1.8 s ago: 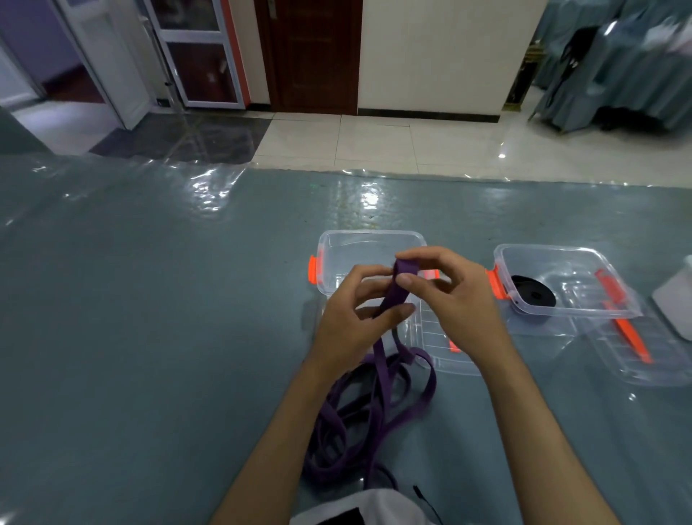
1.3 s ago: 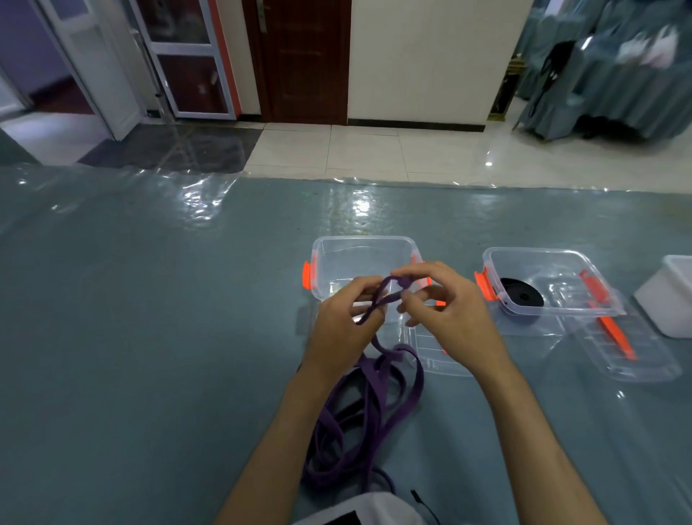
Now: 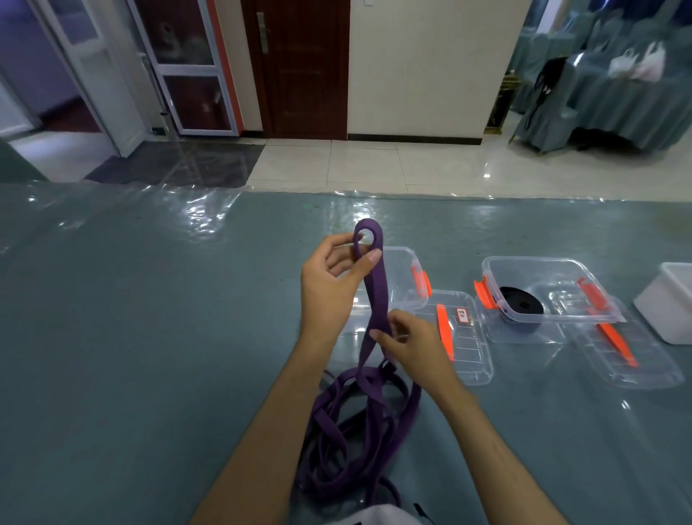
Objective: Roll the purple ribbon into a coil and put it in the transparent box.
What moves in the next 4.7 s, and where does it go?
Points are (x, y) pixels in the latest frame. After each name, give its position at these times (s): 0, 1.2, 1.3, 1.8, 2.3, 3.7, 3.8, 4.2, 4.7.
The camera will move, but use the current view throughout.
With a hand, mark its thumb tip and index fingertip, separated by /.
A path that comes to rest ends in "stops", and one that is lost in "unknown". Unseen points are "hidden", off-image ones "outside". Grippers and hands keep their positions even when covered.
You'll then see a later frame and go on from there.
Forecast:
purple ribbon: (377, 298) (334, 268) (357, 269) (350, 286) (353, 287) (398, 279) (393, 269) (389, 277) (398, 270)
left hand: (376, 254)/(360, 239) (324, 171)/(328, 164) (328, 175)/(324, 166) (354, 236)/(339, 216) (364, 253)/(351, 226) (387, 276)/(377, 265) (384, 275)/(374, 263) (394, 289)/(385, 271) (400, 277)/(395, 261)
right hand: (371, 334)/(379, 337) (407, 221)/(417, 214) (391, 239)/(403, 221) (374, 308)/(364, 303) (391, 281)/(382, 277) (404, 266)/(412, 256) (397, 270)/(408, 258) (397, 262)/(405, 267) (417, 254)/(419, 260)

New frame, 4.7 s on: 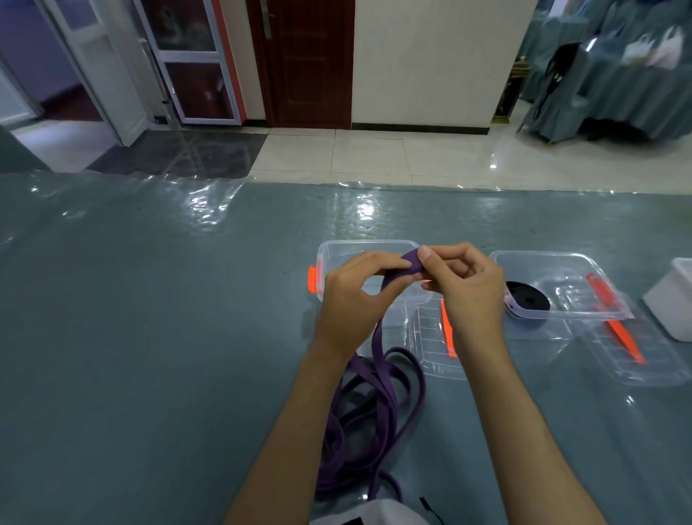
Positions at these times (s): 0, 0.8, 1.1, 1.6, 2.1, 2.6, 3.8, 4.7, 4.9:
purple ribbon: (404, 266) (398, 262) (399, 264) (392, 264) (402, 257) (410, 256) (419, 266) (412, 262) (416, 259)
left hand: (406, 274)/(401, 257) (404, 265)/(394, 250) (401, 276)/(396, 259) (397, 276)/(396, 250) (396, 264)/(388, 249) (391, 256)/(397, 236) (419, 278)/(419, 241) (404, 262)/(400, 236) (406, 262)/(397, 241)
right hand: (424, 250)/(426, 257) (419, 253)/(419, 257) (413, 258)/(396, 270) (407, 267)/(407, 252) (412, 259)/(422, 257) (406, 269)/(420, 252) (430, 259)/(431, 249) (422, 266)/(434, 266) (427, 251)/(435, 243)

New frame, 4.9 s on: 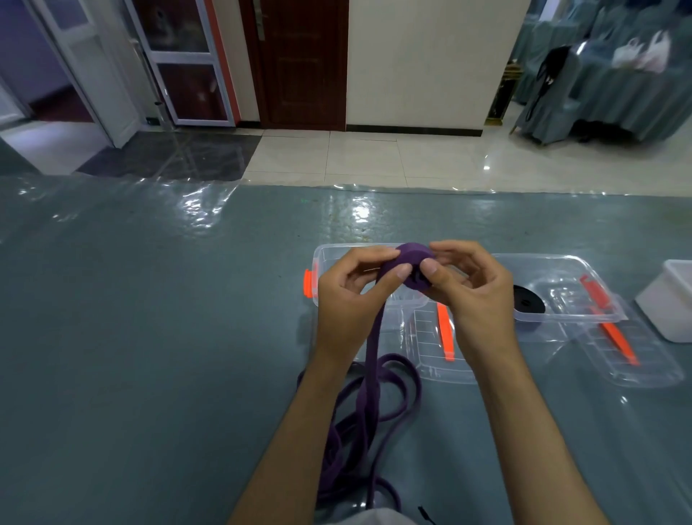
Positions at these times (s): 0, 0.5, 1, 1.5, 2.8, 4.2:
left hand: (402, 268)/(394, 247) (399, 268)/(395, 246) (393, 266)/(387, 244) (398, 262)/(394, 236) (403, 265)/(390, 243) (385, 261)/(376, 230)
right hand: (424, 258)/(432, 249) (421, 266)/(432, 264) (413, 263)/(430, 262) (424, 261)/(440, 252) (439, 256)/(455, 251) (417, 254)/(441, 242)

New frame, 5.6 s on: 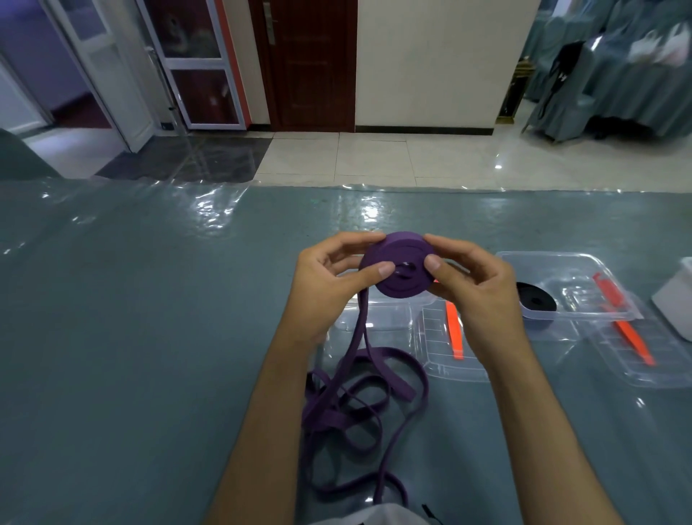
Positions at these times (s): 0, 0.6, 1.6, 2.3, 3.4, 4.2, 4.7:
purple ribbon: (402, 265) (416, 283) (428, 207) (413, 230) (431, 236) (393, 267) (397, 277)
left hand: (391, 267)/(383, 237) (409, 280)/(399, 252) (405, 211)/(406, 173) (392, 230)/(387, 206) (405, 238)/(404, 205) (385, 249)/(374, 225) (376, 270)/(373, 247)
right hand: (429, 256)/(429, 233) (430, 272)/(436, 254) (443, 200)/(459, 176) (438, 217)/(443, 202) (451, 230)/(470, 225) (412, 262)/(435, 261) (414, 265)/(429, 255)

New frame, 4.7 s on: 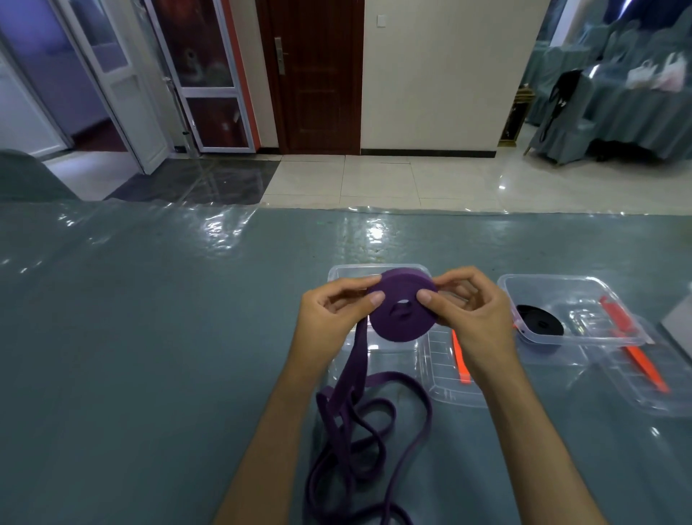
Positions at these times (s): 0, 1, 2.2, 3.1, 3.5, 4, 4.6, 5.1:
purple ribbon: (402, 304) (408, 349) (436, 362) (458, 379) (438, 365) (437, 355) (417, 338) (404, 328)
purple ribbon: (359, 452) (359, 452) (352, 449) (341, 462) stops
left hand: (382, 297)/(379, 274) (343, 316)/(360, 319) (332, 404)/(338, 401) (291, 407)/(308, 400) (415, 350)/(415, 327) (428, 342)/(420, 316) (400, 338)/(396, 304) (385, 328)/(375, 302)
right hand: (419, 293)/(434, 283) (407, 350)/(405, 321) (430, 362)/(422, 336) (455, 378)/(450, 351) (437, 368)/(437, 338) (451, 346)/(448, 326) (431, 333)/(446, 320) (427, 329)/(442, 319)

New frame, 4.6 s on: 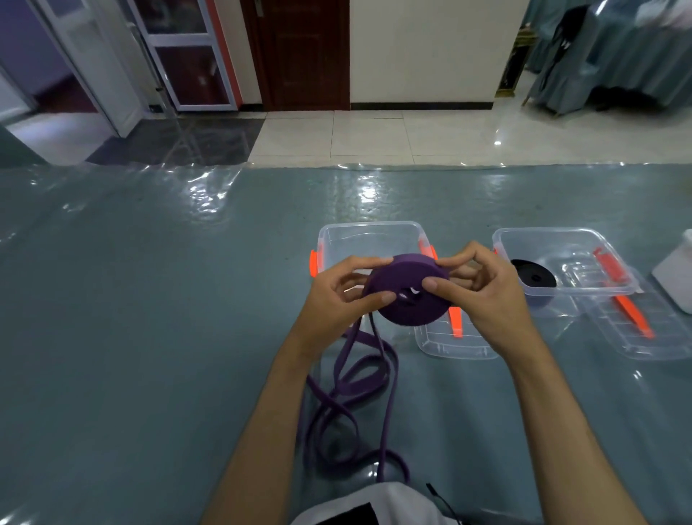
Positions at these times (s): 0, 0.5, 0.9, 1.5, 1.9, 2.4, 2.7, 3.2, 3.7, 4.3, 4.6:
purple ribbon: (410, 290) (396, 281) (399, 286) (428, 284) (460, 295) (481, 338) (464, 338) (393, 355) (390, 311) (385, 248) (377, 259)
left hand: (392, 291)/(388, 257) (376, 282)/(366, 256) (383, 279)/(370, 259) (402, 286)/(397, 258) (436, 297)/(422, 267) (454, 335)/(439, 313) (433, 345)/(420, 319) (364, 352)/(353, 325) (359, 313)/(344, 307) (363, 242)/(354, 237) (360, 254)/(353, 250)
right hand: (424, 284)/(440, 271) (421, 281)/(436, 270) (415, 284)/(419, 258) (444, 276)/(454, 249) (489, 284)/(493, 272) (515, 329)/(516, 322) (491, 331)/(493, 314) (409, 354)/(423, 329) (401, 306)/(417, 286) (394, 250)/(409, 242) (391, 254)/(394, 260)

